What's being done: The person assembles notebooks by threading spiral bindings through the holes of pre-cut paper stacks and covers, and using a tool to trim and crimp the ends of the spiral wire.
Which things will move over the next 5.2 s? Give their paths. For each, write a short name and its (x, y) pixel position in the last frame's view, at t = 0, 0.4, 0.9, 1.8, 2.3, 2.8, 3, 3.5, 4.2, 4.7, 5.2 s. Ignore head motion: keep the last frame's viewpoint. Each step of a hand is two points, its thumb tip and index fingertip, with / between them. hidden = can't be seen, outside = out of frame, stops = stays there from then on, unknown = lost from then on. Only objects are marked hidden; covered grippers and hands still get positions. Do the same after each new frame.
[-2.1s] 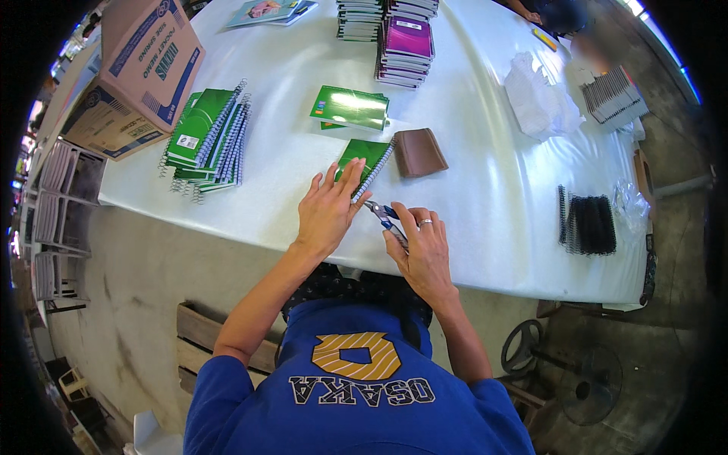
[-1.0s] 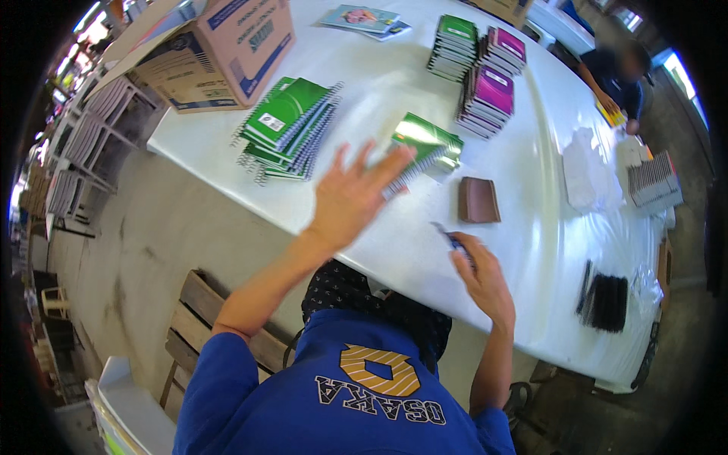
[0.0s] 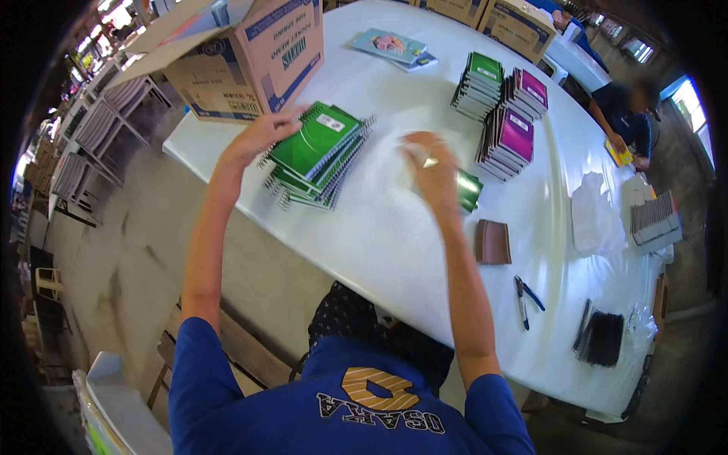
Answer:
brown rubber pad: (493, 242) (493, 242) (493, 242) (493, 242) (493, 242) (493, 242) (493, 242) (493, 242) (493, 242) (474, 253) (494, 270)
green pocket notebook: (461, 187) (452, 181) (467, 184) (454, 285) (453, 285) (456, 283) (454, 280) (446, 274) (440, 276) (413, 256) (437, 289)
black spiral wire coil: hidden hidden hidden hidden hidden hidden (508, 291) (487, 290) (475, 294) (484, 309) (471, 319)
black spiral wire coil: hidden hidden hidden hidden (584, 312) (571, 301) stops
left hand: (299, 123)/(300, 103) (368, 143)/(374, 92) (420, 189)/(405, 138) (443, 289)/(466, 270) (443, 290)/(463, 267) (453, 290)/(469, 260) (457, 288)/(474, 259) (458, 287)/(476, 259) (457, 295)/(481, 273) (462, 306)/(486, 287) (426, 293)/(452, 279)
right hand: (406, 152)/(411, 143) (471, 183)/(481, 196) (489, 191)/(501, 195) (577, 295)/(579, 293) (592, 306)/(592, 306) (587, 291)/(591, 284) (508, 293)/(514, 280) (477, 292)/(482, 280) (479, 290)/(484, 282) (480, 254)/(484, 236) (500, 304)/(500, 251)

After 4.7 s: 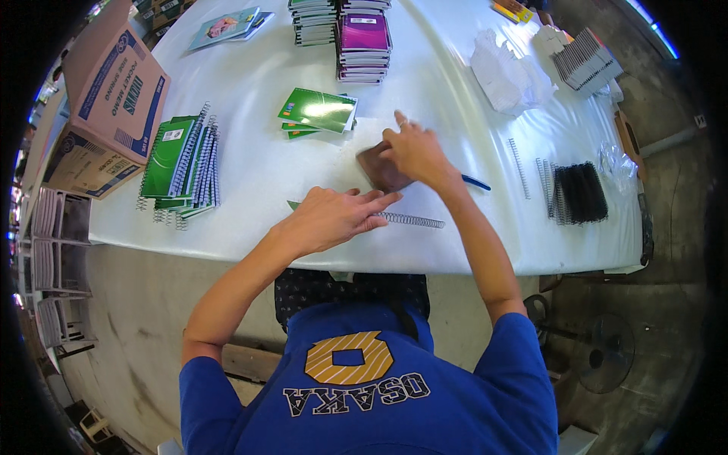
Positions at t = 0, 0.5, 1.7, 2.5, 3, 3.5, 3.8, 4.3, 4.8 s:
blue-handled cutting pliers: (473, 182) (473, 182) (473, 182) (473, 182) (473, 182) (452, 182) (456, 190) (358, 213) (353, 215)
brown rubber pad: (382, 167) (411, 174) (374, 170) (375, 169) (362, 167) (386, 149) stops
green pocket notebook: (298, 206) (342, 225) (354, 189) (354, 187) (356, 190) (358, 189) (365, 197) (332, 159) (299, 154)
black spiral wire coil: (409, 220) (403, 237) (404, 206) (397, 185) (373, 186) (363, 172) (373, 182) (347, 162) (326, 154)
left hand: (382, 229)/(400, 196) (340, 234)/(361, 206) (350, 199)/(349, 147) (347, 189)/(320, 135) (344, 188)/(313, 137) (341, 191)/(343, 156) (348, 206)/(350, 176) (341, 187)/(336, 152) (296, 181)/(297, 142)
right hand: (389, 165)/(384, 145) (437, 206)/(410, 152) (388, 177)/(372, 164) (392, 163)/(372, 164) (375, 163)/(364, 162) (452, 188)/(459, 165) (460, 210)/(468, 182) (371, 230)/(376, 191) (376, 218)/(367, 212)

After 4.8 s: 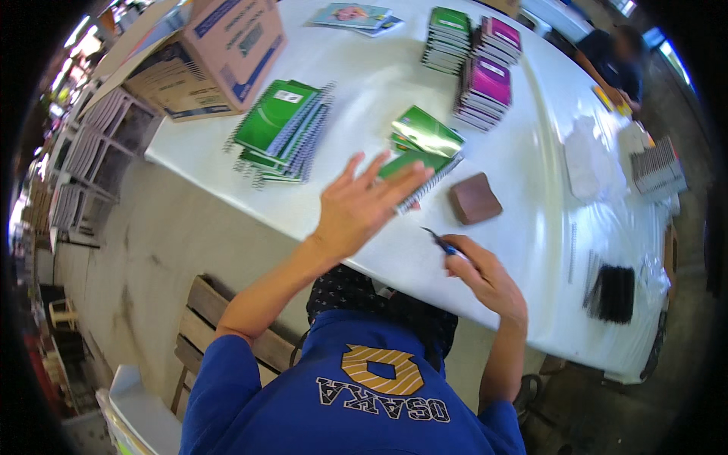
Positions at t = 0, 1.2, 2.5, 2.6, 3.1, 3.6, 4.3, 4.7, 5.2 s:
blue-handled cutting pliers: (448, 248) (545, 257) stops
brown rubber pad: (474, 199) (474, 199) (474, 199) (474, 199) (474, 199) (474, 199) (462, 233) (480, 215) (464, 207)
green pocket notebook: (416, 174) (274, 115) stops
green pocket notebook: (429, 131) (434, 190) (420, 225) (420, 225) (420, 221) (393, 212) (431, 238) (441, 219) (442, 215)
black spiral wire coil: (432, 182) (294, 120) stops
black spiral wire coil: (571, 253) (571, 253) (490, 243) (494, 239) (488, 242) (471, 241) (480, 253) (493, 242) (485, 231)
left hand: (397, 195)/(418, 162) (412, 180)/(367, 120) (454, 244)/(463, 215) (455, 244)/(463, 215) (456, 245)/(465, 214) (462, 251)/(477, 222) (433, 242)/(457, 188) (440, 228)/(453, 185) (433, 218)/(453, 168)
right hand: (455, 256)/(446, 247) (457, 205)/(469, 203) (476, 241)/(472, 228) (478, 239)/(474, 226) (474, 242)/(476, 229) (477, 247)/(472, 241) (479, 239)/(461, 219) (494, 226)/(468, 205) (492, 218)/(463, 200)

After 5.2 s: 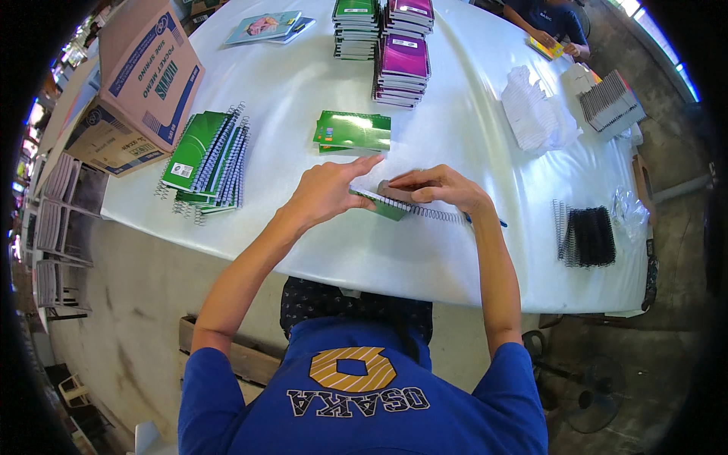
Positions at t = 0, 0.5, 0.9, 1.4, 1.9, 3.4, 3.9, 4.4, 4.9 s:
brown rubber pad: (402, 191) (419, 187) (404, 189) (396, 188) (428, 166) stops
green pocket notebook: (382, 205) (383, 209) (386, 208) (389, 209) (385, 193) (187, 118) (203, 148) stops
green pocket notebook: (354, 130) (354, 130) (354, 130) (354, 130) (354, 130) (354, 130) (354, 130) (361, 132) (376, 225)
black spiral wire coil: (427, 212) (428, 218) (416, 210) (400, 206) (391, 180) (190, 91) (173, 158) (173, 158) hidden
left hand: (374, 209)/(383, 155) (378, 208)/(355, 150) (377, 206)/(359, 152) (375, 205)/(361, 157) (371, 201)/(379, 178) (135, 157)/(172, 91) (190, 145)/(192, 127) (307, 163)/(274, 109) (383, 236)/(356, 157)
right hand: (432, 196)/(402, 184) (454, 192)/(413, 183) (435, 192)/(401, 180) (406, 194)/(386, 183) (463, 223)/(477, 200) (311, 171)/(340, 93) (309, 127)/(314, 107) (384, 145)/(400, 142) (373, 235)/(378, 223)

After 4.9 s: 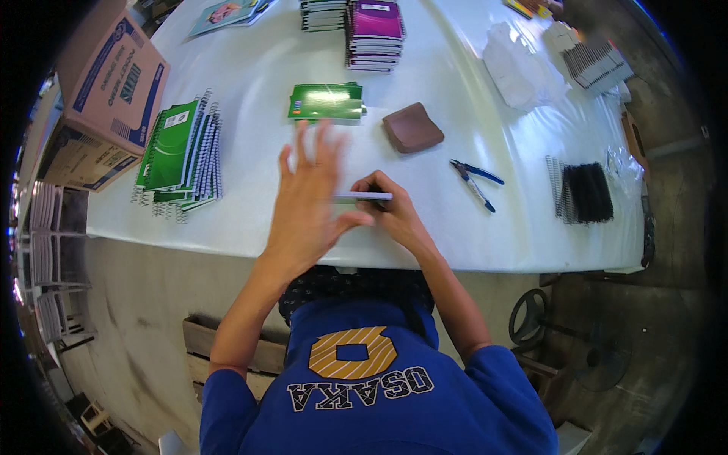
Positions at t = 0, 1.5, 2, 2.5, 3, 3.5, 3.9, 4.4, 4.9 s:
brown rubber pad: (412, 127) (412, 127) (412, 127) (395, 184) (405, 147) (402, 142) (402, 142) (380, 182) (362, 174)
green pocket notebook: (358, 197) (342, 200) (336, 205) (363, 207) (338, 224) (334, 235) (351, 205) (345, 200) (342, 195)
black spiral wire coil: hidden (401, 194) (422, 218) (414, 200) (384, 174) (365, 197) (408, 210) (400, 201) (389, 200)
left hand: (366, 207)/(324, 128) (370, 202)/(378, 160) (377, 217)/(387, 188) (372, 209)/(376, 144) (340, 207)/(363, 163) (338, 225)/(346, 181) (345, 211)/(366, 182) (343, 201)/(349, 140) (340, 200)/(342, 135)
right hand: (357, 208)/(360, 194) (403, 202)/(396, 190) (402, 192)/(403, 186) (418, 181)/(393, 165) (415, 172)/(401, 153) (369, 204)/(363, 195) (384, 209)/(377, 201) (398, 179)/(376, 164) (385, 176)/(361, 164)

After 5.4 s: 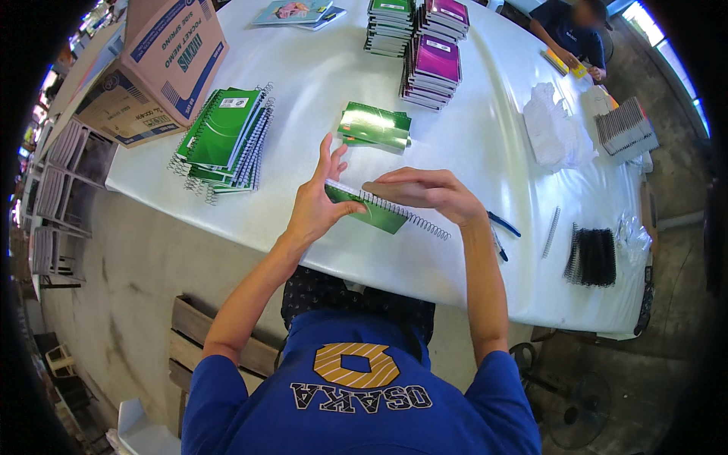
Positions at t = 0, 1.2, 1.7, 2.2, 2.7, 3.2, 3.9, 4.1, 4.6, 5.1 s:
blue-handled cutting pliers: (498, 230) (489, 221) (401, 248) (392, 245) (452, 214) (490, 229) stops
brown rubber pad: (398, 192) (417, 175) stops
green pocket notebook: (367, 208) (370, 216) (397, 190) (382, 189) (288, 94) (174, 148) stops
green pocket notebook: (374, 125) (374, 125) (374, 125) (374, 125) (374, 125) (374, 125) (363, 129) (366, 184) (414, 228) (422, 229)
black spiral wire coil: (404, 213) (382, 207) (394, 192) (385, 190) (303, 105) (269, 113) (232, 126) stops
left hand: (368, 213)/(326, 134) (356, 214)/(369, 189) (380, 215)/(384, 173) (371, 214)/(376, 171) (282, 140)/(292, 89) (263, 127)/(255, 75) (332, 145)/(304, 101) (361, 196)/(370, 163) (410, 241)/(414, 166) (416, 236)/(424, 201)
right hand: (413, 202)/(385, 186) (478, 233)/(493, 210) (396, 258)/(405, 227) (388, 254)/(396, 227) (446, 218)/(445, 205) (410, 134)/(402, 111) (367, 135)/(377, 109) (389, 191)/(390, 172) (402, 234)/(409, 223) (568, 215)/(577, 220)

